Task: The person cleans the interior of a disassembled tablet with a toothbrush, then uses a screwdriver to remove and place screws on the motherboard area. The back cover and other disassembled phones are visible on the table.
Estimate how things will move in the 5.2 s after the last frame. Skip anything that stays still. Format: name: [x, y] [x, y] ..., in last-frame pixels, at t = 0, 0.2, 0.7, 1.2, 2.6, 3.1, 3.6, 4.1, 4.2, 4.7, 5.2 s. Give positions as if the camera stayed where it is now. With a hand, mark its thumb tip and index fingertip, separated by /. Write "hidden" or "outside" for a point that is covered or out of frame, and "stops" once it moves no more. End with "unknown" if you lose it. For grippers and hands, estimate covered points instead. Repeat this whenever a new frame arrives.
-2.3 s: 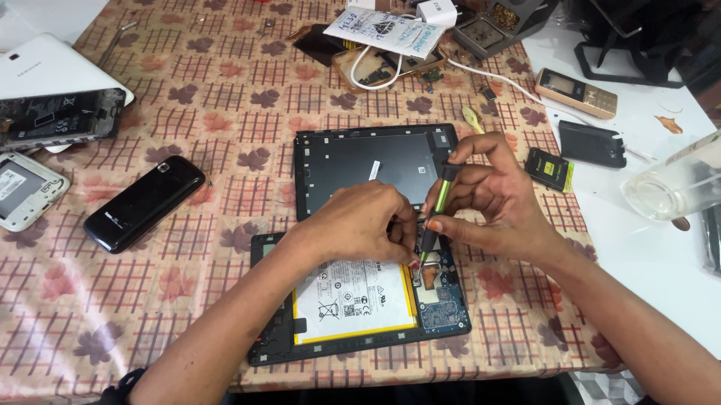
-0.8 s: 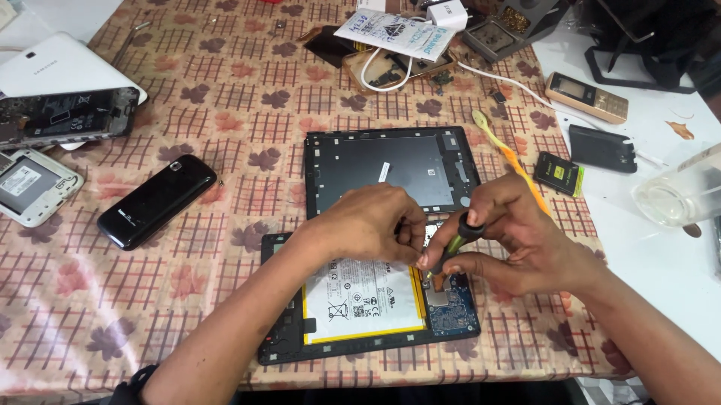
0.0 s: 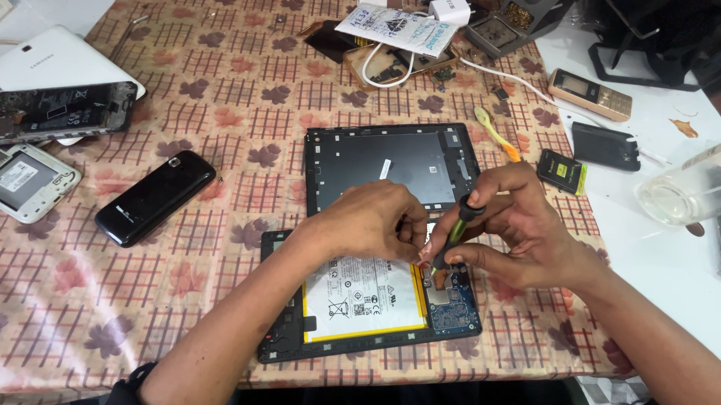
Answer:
black and green precision screwdriver: [455, 235] [455, 234] [451, 235] [453, 234] [445, 257] [451, 247] [458, 245] [444, 253] [442, 245] [451, 162] [446, 167]
left hand: [411, 263]/[404, 247] [413, 264]/[405, 248] [412, 267]/[407, 248] [414, 268]/[406, 248] [411, 266]/[403, 252] [402, 231]/[402, 223] [393, 189]/[388, 184] [382, 181]/[370, 177] [378, 178]/[367, 178] [364, 189]/[368, 186] [364, 188]/[368, 187]
right hand: [459, 249]/[478, 200] [459, 246]/[478, 199] [456, 254]/[472, 204] [456, 249]/[476, 200] [450, 273]/[461, 235] [462, 255]/[478, 220] [433, 251]/[463, 212] [450, 275]/[446, 241] [440, 268]/[464, 221] [444, 175]/[491, 135] [438, 180]/[486, 144]

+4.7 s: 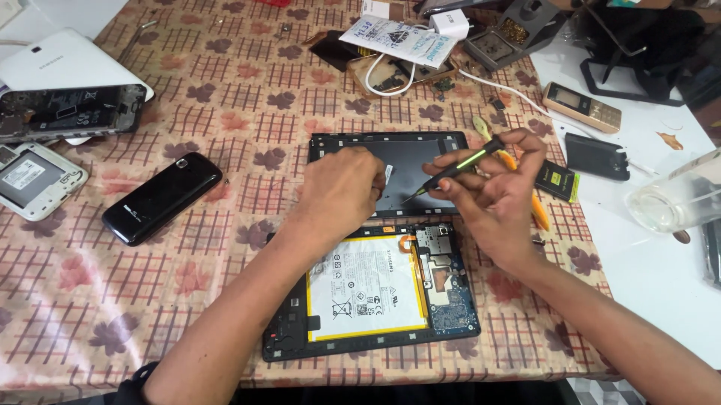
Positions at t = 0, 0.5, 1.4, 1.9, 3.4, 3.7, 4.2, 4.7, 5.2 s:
black and green precision screwdriver: [456, 168] [451, 172] [470, 181] [453, 190] [448, 222] [448, 220] [448, 209] [450, 225] [459, 218]
left hand: [370, 192]/[373, 190] [370, 191]/[373, 191] [409, 228]/[411, 220] [408, 233]/[408, 226] [409, 235]/[407, 226] [408, 235]/[410, 224] [405, 236]/[407, 225] [408, 235]/[407, 226] [404, 240]/[405, 229]
right hand: [449, 180]/[495, 142] [443, 185]/[490, 151] [462, 190]/[504, 132] [448, 207]/[479, 147] [433, 246]/[465, 205] [438, 241]/[469, 204] [452, 228]/[470, 194] [430, 243]/[475, 202] [440, 222]/[483, 192]

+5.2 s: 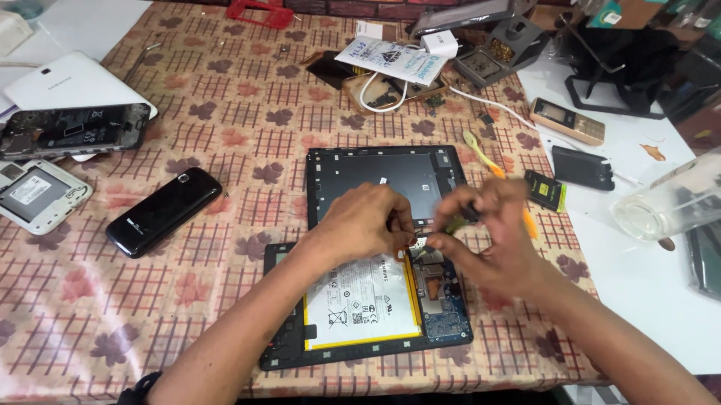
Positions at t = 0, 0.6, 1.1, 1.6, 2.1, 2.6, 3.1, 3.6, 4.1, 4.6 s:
black and green precision screwdriver: [451, 227] [435, 219] [433, 214] [443, 187] [437, 185] [441, 183] [473, 176] [466, 177] stops
left hand: [399, 250]/[400, 239] [394, 171]/[393, 167] [392, 171]/[389, 166] [392, 167]/[390, 162] [395, 172]/[390, 166] [398, 177]/[393, 171] [410, 235]/[407, 230] stops
right hand: [432, 232]/[472, 202] [430, 248]/[454, 196] [424, 241]/[451, 183] [432, 202]/[478, 166] [428, 198]/[475, 165] [433, 193]/[483, 161] [465, 189]/[505, 133] [459, 192]/[495, 138] stops

